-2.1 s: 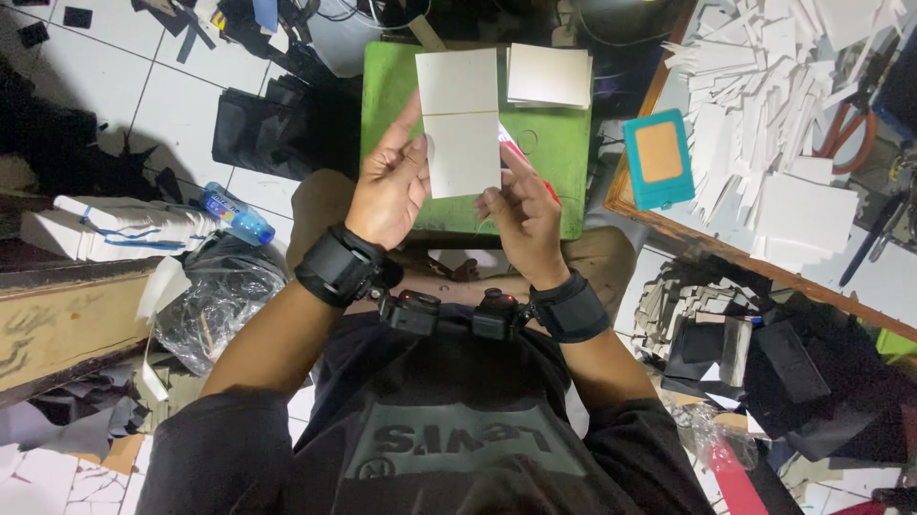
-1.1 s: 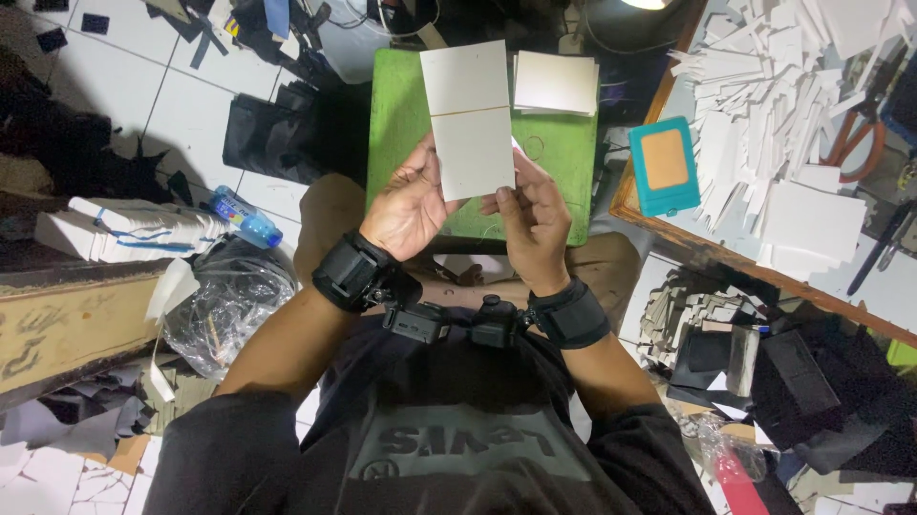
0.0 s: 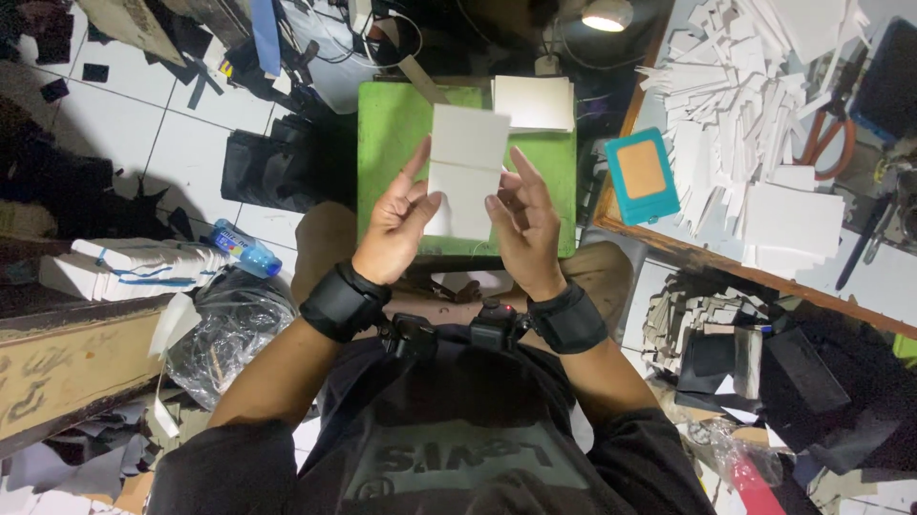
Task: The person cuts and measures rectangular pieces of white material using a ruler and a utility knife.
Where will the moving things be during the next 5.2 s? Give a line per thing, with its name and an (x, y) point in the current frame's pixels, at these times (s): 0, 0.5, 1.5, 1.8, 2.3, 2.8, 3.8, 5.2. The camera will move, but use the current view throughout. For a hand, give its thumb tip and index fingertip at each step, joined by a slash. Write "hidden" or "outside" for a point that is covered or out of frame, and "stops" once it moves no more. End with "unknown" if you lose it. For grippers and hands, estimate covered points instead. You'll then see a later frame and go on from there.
rubber-banded stack of white cards: (466, 172) (470, 186) (464, 196) (465, 198) (461, 200) (446, 197) (460, 201) (455, 192)
left hand: (437, 199)/(422, 140) (445, 202)/(434, 144) (442, 206)/(432, 155) (442, 209)/(432, 159) (440, 210)/(429, 158) (425, 207)/(411, 157) (441, 211)/(429, 162) (429, 206)/(427, 188)
right hand: (489, 199)/(513, 148) (493, 203)/(511, 154) (483, 207)/(502, 158) (481, 208)/(500, 159) (482, 213)/(497, 162) (466, 210)/(482, 156) (480, 213)/(495, 164) (482, 217)/(488, 176)

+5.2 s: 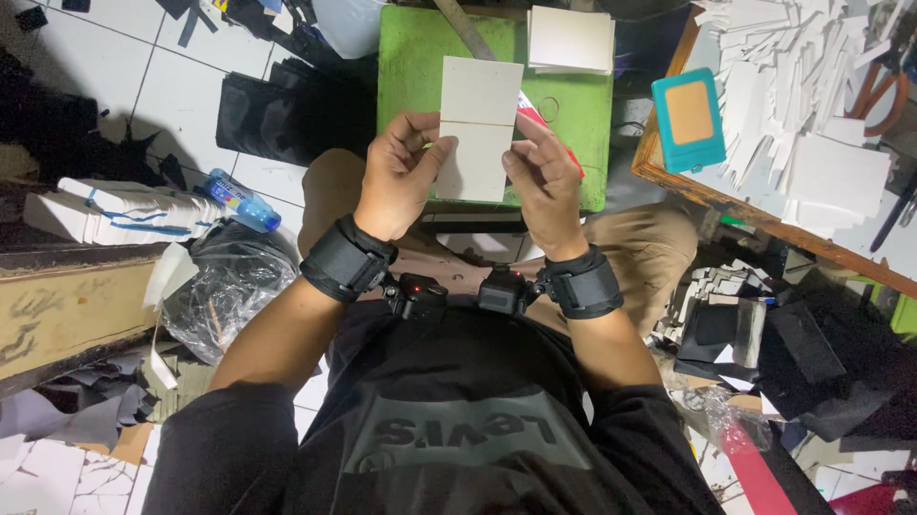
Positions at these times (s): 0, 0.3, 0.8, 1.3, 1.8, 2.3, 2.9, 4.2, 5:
rubber-banded stack of white cards: (477, 129) (487, 142) (481, 146) (474, 140) (469, 144) (482, 140) (482, 153) (471, 153) (476, 168)
left hand: (448, 142)/(448, 123) (454, 150)/(452, 130) (450, 149)/(458, 114) (463, 201)/(453, 90) (445, 195)/(443, 101) (430, 185)/(423, 91) (428, 194)/(432, 105) (426, 196)/(421, 113) (425, 201)/(430, 120)
right hand: (504, 158)/(513, 113) (516, 146)/(509, 130) (509, 159)/(503, 154) (533, 145)/(521, 133) (534, 151)/(524, 148) (544, 153)/(534, 141) (538, 159)/(533, 141) (506, 201)/(534, 116) (504, 208)/(521, 131)

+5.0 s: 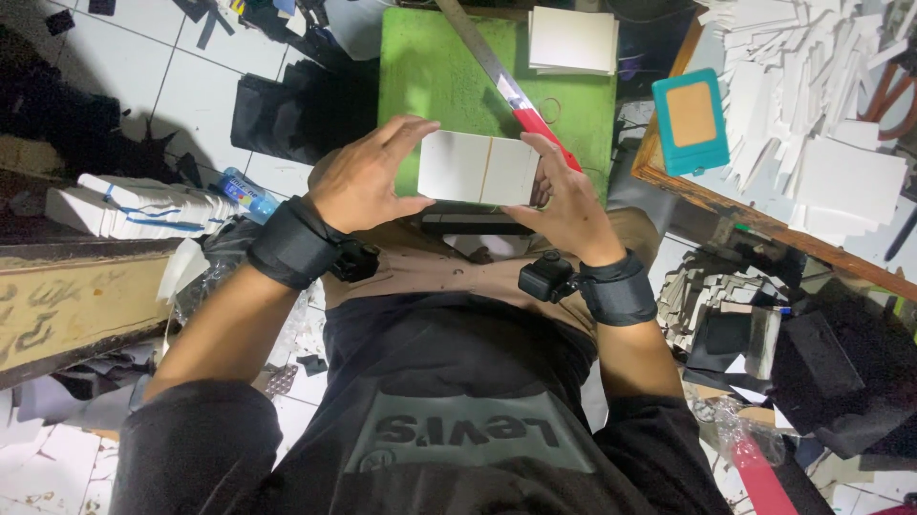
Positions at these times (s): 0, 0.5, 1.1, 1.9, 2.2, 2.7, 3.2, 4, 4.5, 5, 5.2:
rubber-banded stack of white cards: (479, 169) (474, 175) (471, 177) (472, 180) (468, 180) (468, 179) (467, 180) (458, 182) stops
left hand: (427, 201)/(432, 120) (423, 207)/(430, 133) (419, 210)/(425, 136) (421, 210)/(425, 137) (419, 212)/(424, 138) (418, 212)/(423, 138) (418, 211)/(422, 140) (410, 213)/(411, 142) stops
right hand: (506, 210)/(524, 133) (505, 214)/(517, 142) (504, 216)/(515, 145) (504, 220)/(513, 148) (503, 219)/(511, 149) (503, 219)/(510, 148) (502, 218)/(510, 147) (496, 217)/(499, 147) stops

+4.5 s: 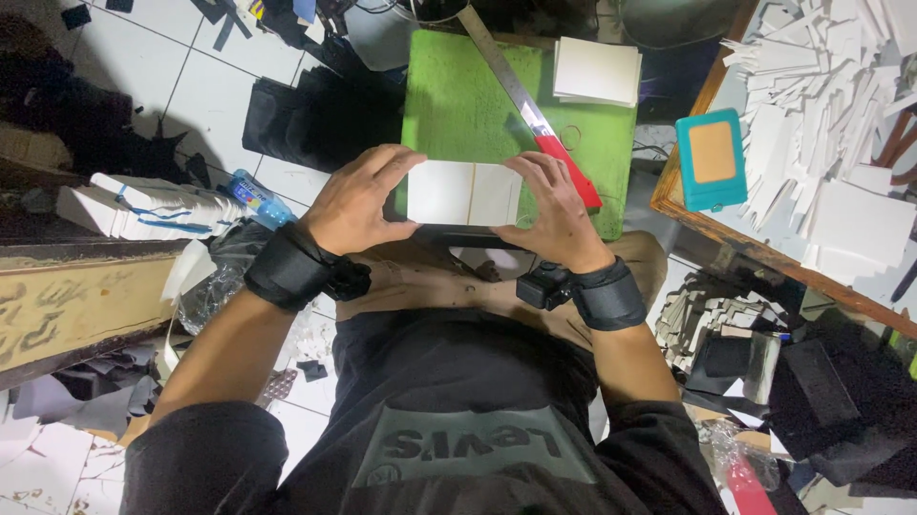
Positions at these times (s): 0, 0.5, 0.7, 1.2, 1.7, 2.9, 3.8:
rubber-banded stack of white cards: (464, 193) (464, 194) (465, 194) (464, 193) (463, 190) (472, 187) (472, 163)
left hand: (415, 224)/(419, 152) (414, 224)/(418, 154) (418, 227)/(420, 147) (419, 224)/(423, 154) (418, 220)/(420, 151) (452, 173)/(452, 166) (444, 164)/(454, 146)
right hand: (498, 231)/(505, 161) (499, 232)/(506, 162) (500, 232)/(506, 162) (499, 232)/(506, 161) (498, 229)/(507, 158) (511, 186)/(519, 182) (522, 170)/(521, 152)

